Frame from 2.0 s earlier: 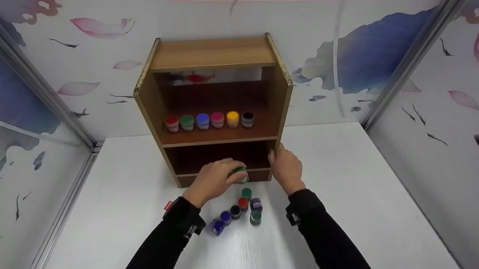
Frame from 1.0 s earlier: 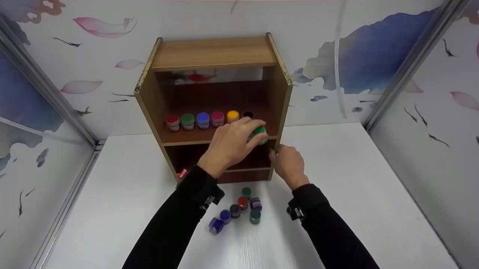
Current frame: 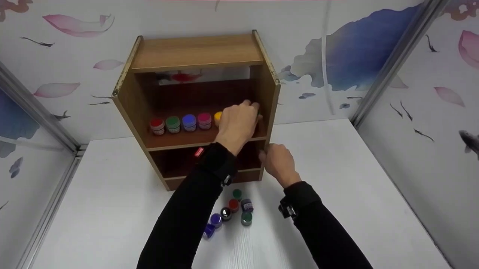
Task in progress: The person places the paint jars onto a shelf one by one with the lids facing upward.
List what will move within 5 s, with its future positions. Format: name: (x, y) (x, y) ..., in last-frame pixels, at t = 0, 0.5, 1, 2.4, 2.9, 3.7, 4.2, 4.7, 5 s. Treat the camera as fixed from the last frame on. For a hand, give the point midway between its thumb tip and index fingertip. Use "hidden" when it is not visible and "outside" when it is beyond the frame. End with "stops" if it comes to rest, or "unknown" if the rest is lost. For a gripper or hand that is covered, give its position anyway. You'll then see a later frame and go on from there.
left hand: (260, 115) (260, 117) (257, 104) (238, 193) (241, 193) (243, 192) (242, 190) (245, 193) (242, 190)

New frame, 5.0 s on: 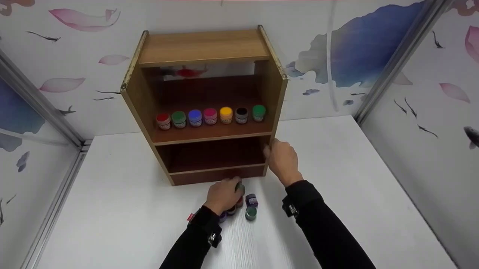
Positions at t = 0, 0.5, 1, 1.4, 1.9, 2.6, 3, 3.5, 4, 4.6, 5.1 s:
green paint jar: (240, 188) (239, 188) (236, 189) (236, 190) (234, 191) (231, 190) (225, 185) (211, 173) (190, 161) hidden hidden
left hand: (246, 185) (242, 181) (243, 182) (240, 182) (239, 184) (237, 183) (233, 180) (219, 166) (199, 156) (190, 158) (189, 160)

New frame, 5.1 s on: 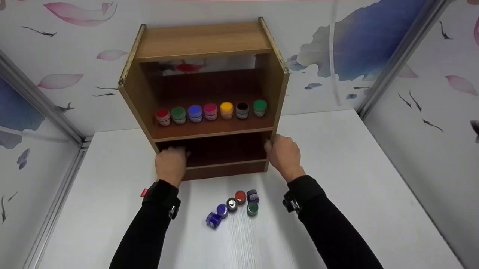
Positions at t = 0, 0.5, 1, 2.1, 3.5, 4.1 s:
dark blue paint jar: (213, 220) (213, 220) (213, 220) (213, 221) (203, 212) (203, 194)
left hand: (190, 156) (212, 163) (231, 194) (215, 219) (206, 213) (208, 194)

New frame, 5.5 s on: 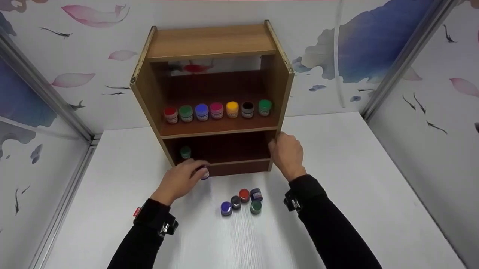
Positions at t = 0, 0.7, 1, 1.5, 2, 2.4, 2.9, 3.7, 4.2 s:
dark blue paint jar: (204, 173) (200, 153) stops
left hand: (212, 168) (209, 149) (210, 150) (210, 151) (208, 168) (224, 199) (234, 207) (232, 205) (230, 199)

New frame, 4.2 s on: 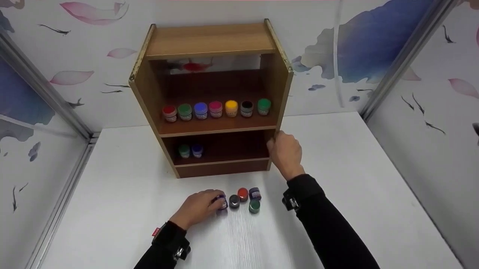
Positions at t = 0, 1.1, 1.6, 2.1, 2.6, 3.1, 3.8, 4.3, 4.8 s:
blue-violet paint jar: (222, 203) (214, 174) (211, 155) (210, 148) stops
left hand: (229, 197) (221, 170) (217, 152) (218, 146) (217, 148) (218, 148) (214, 153) (226, 185) (241, 198)

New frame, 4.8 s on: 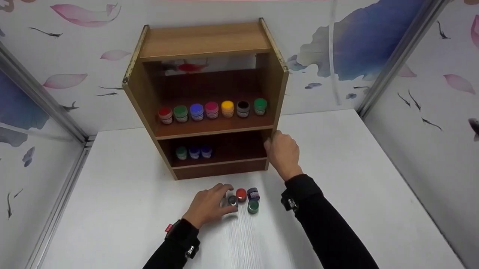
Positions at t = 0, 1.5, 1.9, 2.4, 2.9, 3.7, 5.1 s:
black paint jar: (232, 202) (229, 201) (230, 198) (229, 200) (228, 200) (228, 197) (223, 152)
left hand: (239, 199) (236, 196) (235, 196) (236, 195) (234, 196) (234, 194) (230, 148)

